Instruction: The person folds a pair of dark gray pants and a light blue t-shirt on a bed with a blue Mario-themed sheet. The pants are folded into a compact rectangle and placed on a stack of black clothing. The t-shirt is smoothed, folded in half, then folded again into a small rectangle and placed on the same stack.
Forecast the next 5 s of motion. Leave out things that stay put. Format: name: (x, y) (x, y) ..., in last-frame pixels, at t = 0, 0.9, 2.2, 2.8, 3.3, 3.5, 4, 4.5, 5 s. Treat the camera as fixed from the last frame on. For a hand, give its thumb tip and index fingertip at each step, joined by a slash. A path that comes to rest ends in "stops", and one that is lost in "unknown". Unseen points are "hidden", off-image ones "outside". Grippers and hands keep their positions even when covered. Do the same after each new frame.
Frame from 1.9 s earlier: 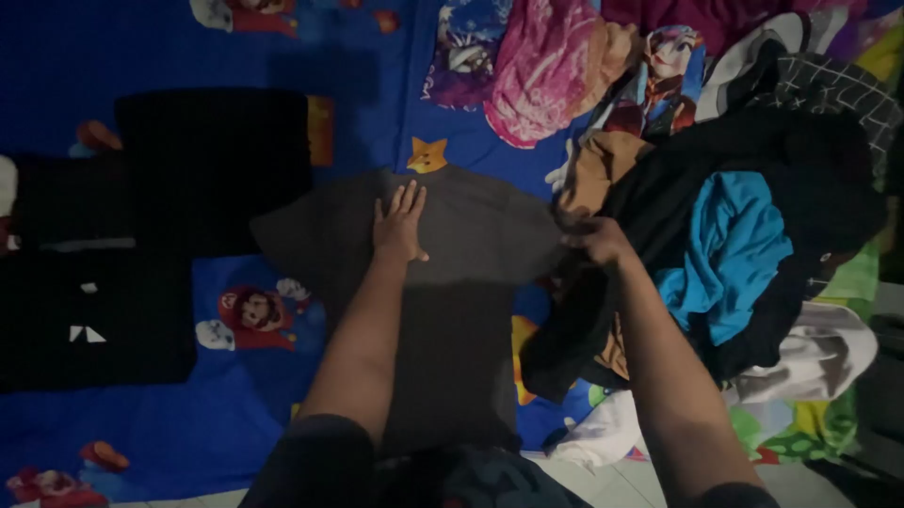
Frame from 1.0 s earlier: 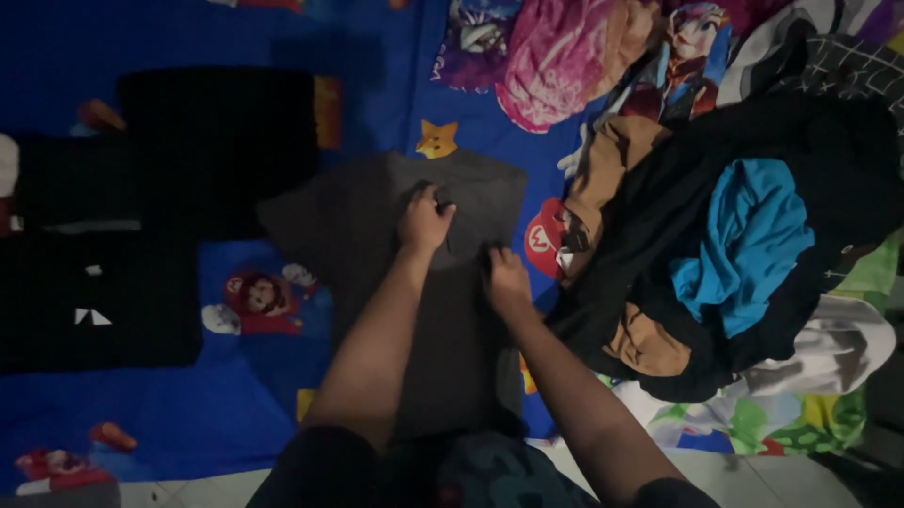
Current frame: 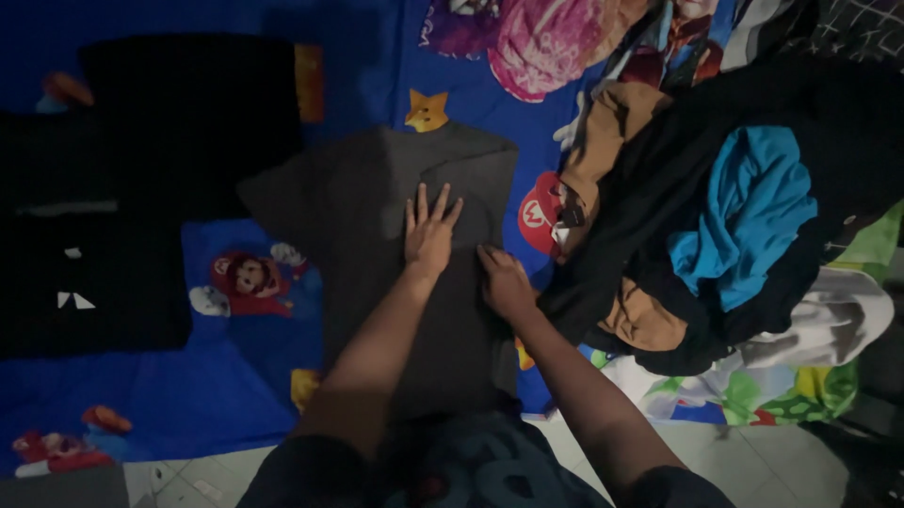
dark gray t-shirt: (418, 265) (400, 267) (406, 282) (407, 283) (416, 285) (417, 290) (421, 290) (416, 302) (401, 305)
left hand: (447, 234)/(457, 201) (294, 241)/(264, 225) (352, 223)/(359, 190) (352, 252)/(343, 176) (394, 217)/(385, 162) (439, 227)/(461, 189) (500, 233)/(509, 230) (478, 224)/(479, 224) (421, 220)/(431, 212)
right hand: (484, 282)/(479, 246) (470, 278)/(474, 238) (407, 211)/(452, 216) (423, 273)/(419, 263) (475, 305)/(488, 277) (484, 336)/(504, 311) (505, 395)/(517, 390) (499, 435)/(507, 430) (451, 464)/(453, 454)

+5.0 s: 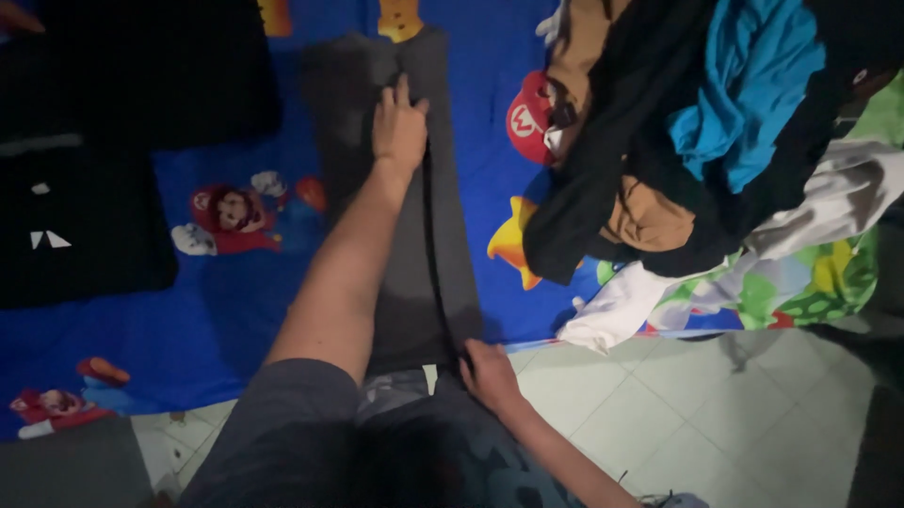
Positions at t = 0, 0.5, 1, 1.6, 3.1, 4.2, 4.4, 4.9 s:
dark gray t-shirt: (401, 205) (397, 199) (387, 206) (388, 200) (447, 168) (464, 177) (465, 175) (461, 164)
left hand: (415, 116)/(424, 109) (427, 120)/(423, 104) (393, 116)/(382, 81) (376, 139)/(370, 97) (440, 321)/(433, 314) (478, 327)/(465, 320) (452, 309)/(440, 307) (439, 308)/(431, 312)
right hand: (463, 361)/(464, 352) (423, 382)/(399, 357) (436, 403)/(406, 367) (418, 376)/(407, 354) (429, 2)/outside (457, 50)/(458, 4) (450, 40)/(464, 1) (432, 23)/outside

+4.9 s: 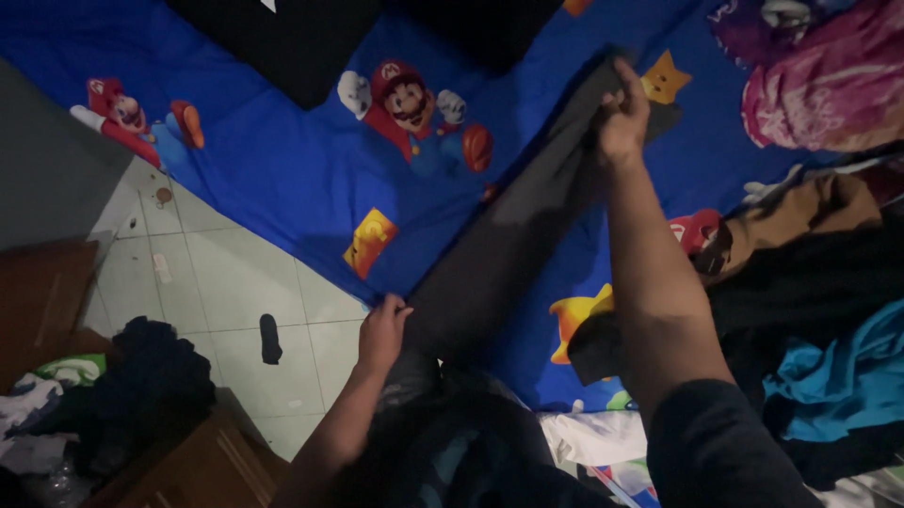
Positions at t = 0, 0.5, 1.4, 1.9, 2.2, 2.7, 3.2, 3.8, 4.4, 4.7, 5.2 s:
dark gray t-shirt: (528, 219) (527, 215) (516, 210) (498, 203) (493, 202) (482, 211) (490, 189) (508, 179) (508, 175) (506, 179) (501, 180)
left hand: (411, 310)/(402, 308) (409, 318)/(399, 305) (389, 327)/(382, 309) (372, 312)/(369, 294) (379, 313)/(386, 308) (350, 314)/(373, 311) (387, 284)/(386, 274) (415, 242)/(421, 229) (436, 245)/(441, 208) (439, 240)/(440, 221) (428, 231)/(444, 202)
right hand: (604, 95)/(618, 66) (600, 149)/(613, 112) (487, 316)/(505, 289) (450, 339)/(458, 339) (432, 333)/(446, 343) (433, 343)/(447, 342) (450, 332)/(459, 316) (479, 288)/(486, 284) (465, 281)/(492, 262) (485, 267)/(496, 264) (485, 278)/(511, 265)

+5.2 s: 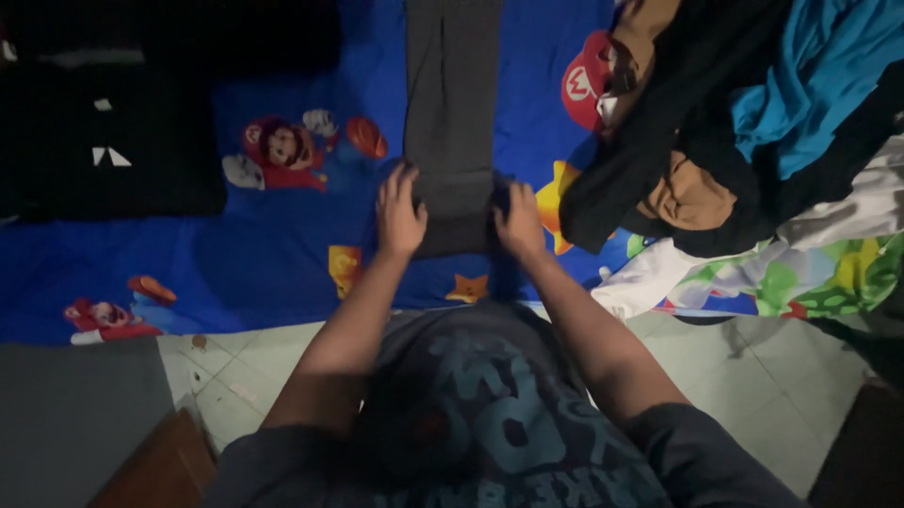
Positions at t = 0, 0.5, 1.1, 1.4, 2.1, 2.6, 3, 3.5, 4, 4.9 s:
dark gray t-shirt: (451, 120) (452, 116) (466, 130) (465, 120) (460, 87) (455, 102) (453, 91) (450, 89) (463, 77) (464, 124)
left hand: (422, 204)/(419, 172) (419, 248)/(430, 234) (423, 255)/(439, 245) (423, 228)/(434, 224) (429, 155)/(416, 142) (413, 170)/(402, 153) (434, 167)/(434, 124) (434, 177)/(444, 132) (427, 168)/(451, 136) (431, 153)/(426, 137)
right hand: (495, 209)/(508, 184) (497, 239)/(484, 224) (521, 261)/(496, 244) (506, 235)/(503, 233) (502, 132)/(511, 125) (498, 155)/(510, 146) (481, 191)/(484, 143) (492, 182)/(477, 126) (505, 170)/(490, 136) (510, 146)/(512, 131)

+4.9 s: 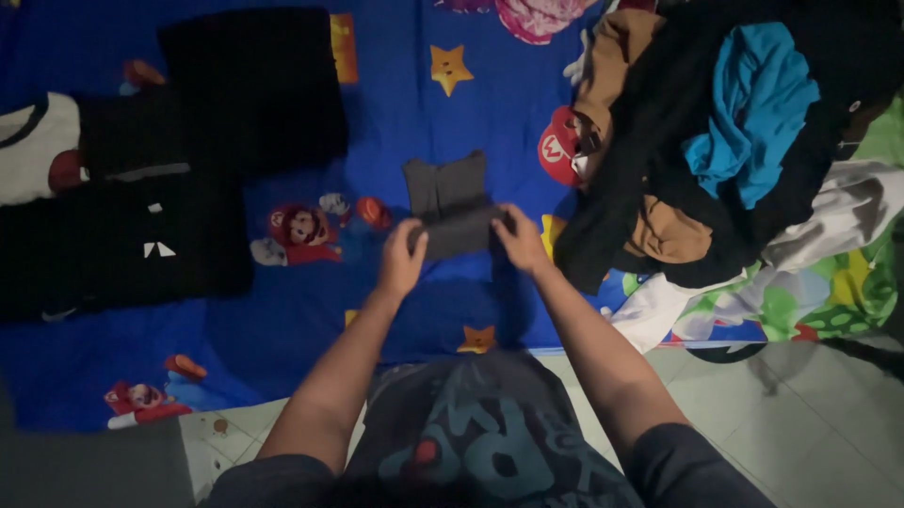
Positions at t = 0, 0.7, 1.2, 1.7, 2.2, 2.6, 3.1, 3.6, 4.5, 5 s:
dark gray t-shirt: (452, 209) (454, 201) (462, 175) (454, 227) (458, 239) (469, 235) (465, 235) (467, 231) (456, 258) (461, 254)
left hand: (427, 236)/(421, 223) (426, 190)/(411, 164) (424, 207)/(429, 188) (419, 269)/(421, 261) (429, 215)/(420, 214) (436, 215)/(427, 213) (442, 223)/(423, 216) (433, 220)/(424, 205) (430, 282)/(407, 267) (427, 271)/(413, 253)
right hand: (494, 221)/(494, 208) (481, 176)/(496, 160) (504, 193)/(504, 180) (500, 256)/(497, 248) (491, 214)/(493, 219) (509, 212)/(513, 208) (489, 214)/(503, 195) (495, 230)/(505, 217) (490, 244)/(500, 234) (496, 237)/(503, 231)

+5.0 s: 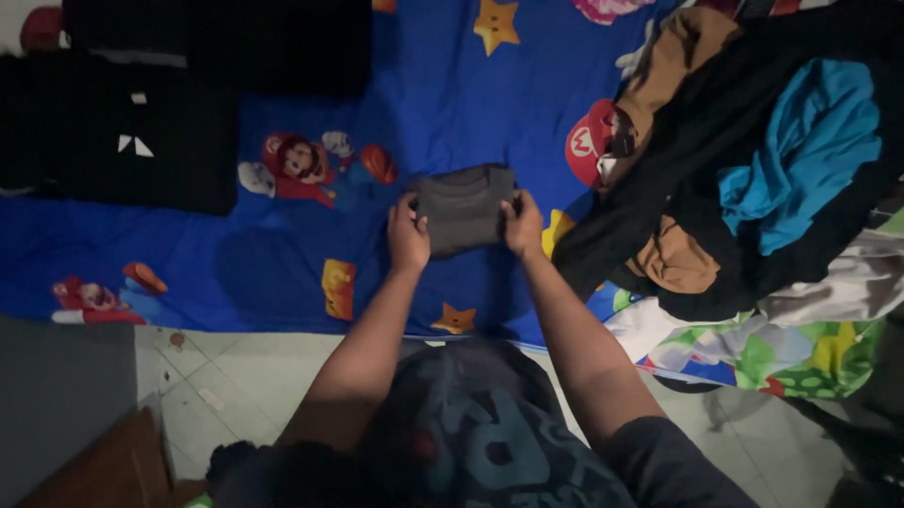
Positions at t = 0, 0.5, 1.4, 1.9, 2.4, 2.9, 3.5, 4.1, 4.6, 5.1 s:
dark gray t-shirt: (463, 210) (467, 208) (441, 251) (379, 266) (374, 272) (380, 279) (374, 273) (293, 205) (206, 161) outside
left hand: (424, 220)/(414, 197) (448, 225)/(430, 209) (408, 248)/(390, 226) (342, 252)/(332, 236) (339, 258)/(322, 238) (345, 267)/(327, 241) (336, 258)/(330, 248) (235, 208)/(226, 187) (149, 153)/(131, 122) outside
right hand: (503, 201)/(512, 197) (485, 204)/(496, 202) (475, 247)/(483, 237) (410, 271)/(416, 257) (402, 272)/(415, 260) (411, 260)/(423, 244) (400, 261)/(411, 243) (339, 177)/(353, 160) (248, 132)/(258, 121) outside

